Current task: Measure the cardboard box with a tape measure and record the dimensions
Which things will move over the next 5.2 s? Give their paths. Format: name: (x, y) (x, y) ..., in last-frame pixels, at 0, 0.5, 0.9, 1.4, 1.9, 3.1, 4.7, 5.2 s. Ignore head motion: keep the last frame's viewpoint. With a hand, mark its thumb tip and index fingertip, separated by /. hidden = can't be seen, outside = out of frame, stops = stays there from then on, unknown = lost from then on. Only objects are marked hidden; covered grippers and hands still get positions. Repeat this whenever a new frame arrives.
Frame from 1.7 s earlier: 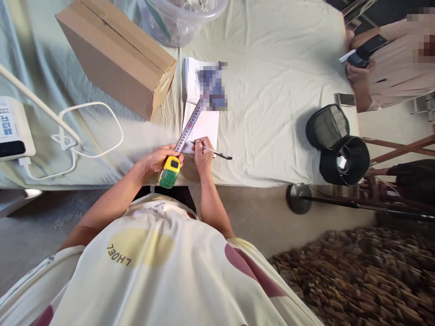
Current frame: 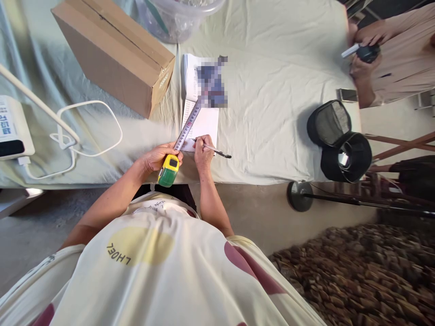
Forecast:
yellow and green tape measure: (169, 170) (167, 174) (132, 202) (107, 218) (113, 215) (41, 177) (127, 200) (164, 179)
pen: (212, 149) (213, 153) (176, 124) (164, 119) (179, 124) hidden (162, 131) (212, 154)
brown cardboard box: (114, 51) (114, 51) (114, 51) (101, 78) (118, 90) hidden (113, 80) (114, 71)
left hand: (180, 154)/(184, 149) (179, 156)/(187, 151) (142, 176)/(148, 170) (115, 191)/(119, 185) (121, 190)/(127, 186) (76, 157)/(87, 160) (134, 176)/(137, 172) (175, 161)/(181, 152)
right hand: (200, 138)/(197, 144) (208, 136)/(203, 136) (153, 128)/(173, 112) (145, 123)/(162, 106) (160, 131)/(178, 114) unknown

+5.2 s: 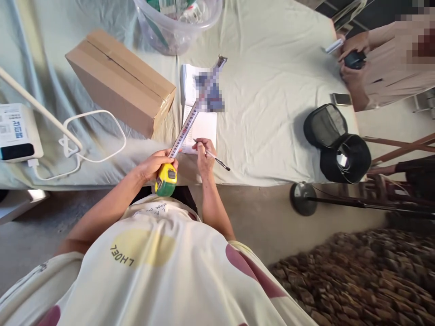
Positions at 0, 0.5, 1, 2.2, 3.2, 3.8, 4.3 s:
yellow and green tape measure: (166, 179) (171, 172) stops

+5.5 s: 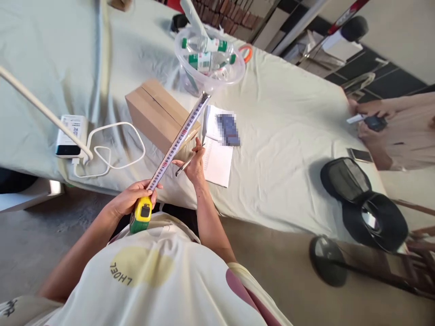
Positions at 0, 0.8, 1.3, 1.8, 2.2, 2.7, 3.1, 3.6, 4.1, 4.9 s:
yellow and green tape measure: (141, 215) (118, 227) (123, 222) (96, 193) (90, 173) (120, 197) (142, 213) (134, 207) (146, 211) (186, 193)
pen: (189, 160) (197, 159) (203, 161) (241, 180) (243, 194) (232, 182) (218, 165) (208, 151) (207, 167) (224, 183)
brown cardboard box: (161, 118) (164, 126) (170, 127) (191, 157) (192, 168) (194, 149) (192, 125) (181, 112) (175, 114) (175, 114)
left hand: (155, 194)/(160, 189) (134, 204)/(138, 201) (138, 200)/(145, 196) (127, 158)/(134, 166) (117, 165)/(121, 167) (143, 185)/(146, 186) (158, 191)/(160, 190) (145, 186)/(148, 184) (159, 192)/(161, 191) (198, 180)/(205, 175)
right hand: (170, 162)/(190, 150) (181, 161)/(199, 151) (185, 162)/(204, 151) (223, 171)/(225, 154) (223, 187)/(228, 168) (218, 172)/(225, 168) (210, 152)/(216, 158) (200, 138)/(207, 145) (204, 156)/(207, 149) (210, 172)/(208, 174)

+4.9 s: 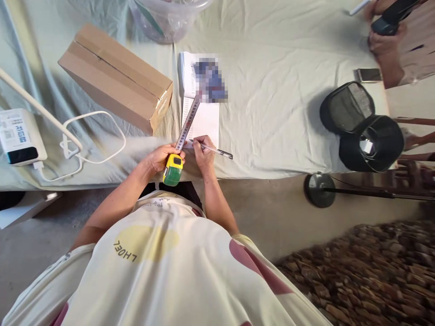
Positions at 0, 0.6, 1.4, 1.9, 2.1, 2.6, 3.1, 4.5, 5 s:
yellow and green tape measure: (173, 169) (172, 169) (172, 171) (172, 170) (172, 170) (172, 171) (172, 171) (165, 181) (119, 211)
pen: (212, 149) (211, 149) (214, 150) (213, 149) (213, 149) (213, 149) (213, 150) (220, 157) (169, 129)
brown cardboard box: (117, 79) (117, 79) (117, 79) (117, 79) (117, 79) (117, 79) (117, 79) (117, 79) (109, 88)
left hand: (182, 153)/(189, 146) (181, 154)/(188, 147) (180, 155)/(189, 147) (181, 155)/(189, 147) (181, 154)/(190, 147) (180, 155)/(189, 147) (180, 155)/(188, 148) (175, 164)/(182, 157) (127, 186)/(132, 180)
right hand: (195, 140)/(194, 143) (194, 140)/(193, 144) (197, 140)/(196, 144) (196, 140)/(195, 144) (197, 140)/(195, 144) (197, 140)/(196, 145) (198, 140)/(197, 144) (211, 137)/(207, 135) (148, 136)/(167, 117)

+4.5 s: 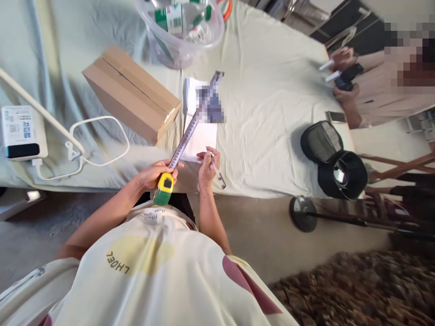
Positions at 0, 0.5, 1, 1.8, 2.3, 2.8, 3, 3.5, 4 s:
yellow and green tape measure: (164, 188) (115, 214) (100, 224) (104, 219) (51, 211) (42, 198) (80, 206) (116, 211) (120, 207)
pen: (217, 170) (172, 140) (175, 142) (199, 138) (220, 152) (224, 162) (216, 153) (196, 133) (165, 141)
brown cardboard box: (133, 94) (130, 99) (128, 103) (154, 103) (162, 144) (162, 152) (161, 136) (144, 97) (132, 92)
left hand: (176, 173)/(182, 167) (128, 190)/(131, 184) (116, 196)/(121, 191) (124, 192)/(129, 192) (88, 186)/(93, 187) (83, 162)/(93, 164) (111, 178)/(119, 177) (130, 187)/(135, 184) (130, 185)/(133, 183)
right hand: (210, 151)/(206, 149) (151, 144)/(171, 129) (160, 143)/(175, 130) (182, 134)/(193, 125) (200, 153)/(206, 141) (202, 163)/(209, 148) (198, 148)/(203, 143) (180, 124)/(190, 127) (150, 138)/(166, 127)

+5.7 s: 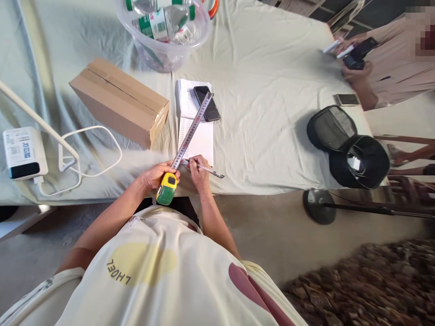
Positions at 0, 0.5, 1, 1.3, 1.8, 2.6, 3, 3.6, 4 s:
yellow and green tape measure: (167, 188) (167, 187) (167, 188) (167, 188) (167, 188) (167, 188) (161, 195) (110, 231) (105, 234)
pen: (207, 169) (206, 168) (207, 168) (207, 169) (208, 169) (208, 168) (212, 172) (164, 142) (169, 148)
brown cardboard box: (120, 101) (120, 101) (120, 101) (120, 101) (120, 101) (120, 101) (120, 101) (125, 113) (120, 120)
left hand: (177, 172)/(184, 166) (177, 173)/(183, 166) (177, 172)/(187, 164) (177, 172)/(186, 164) (177, 173)/(186, 164) (177, 173)/(185, 165) (171, 177)/(179, 171) (118, 206)/(122, 199) (115, 208)/(120, 202)
right hand: (191, 159)/(190, 164) (192, 158)/(190, 163) (194, 158)/(192, 163) (194, 158)/(192, 163) (195, 158)/(192, 164) (196, 158)/(194, 165) (206, 155)/(200, 156) (145, 145)/(165, 129) (152, 151)/(168, 137)

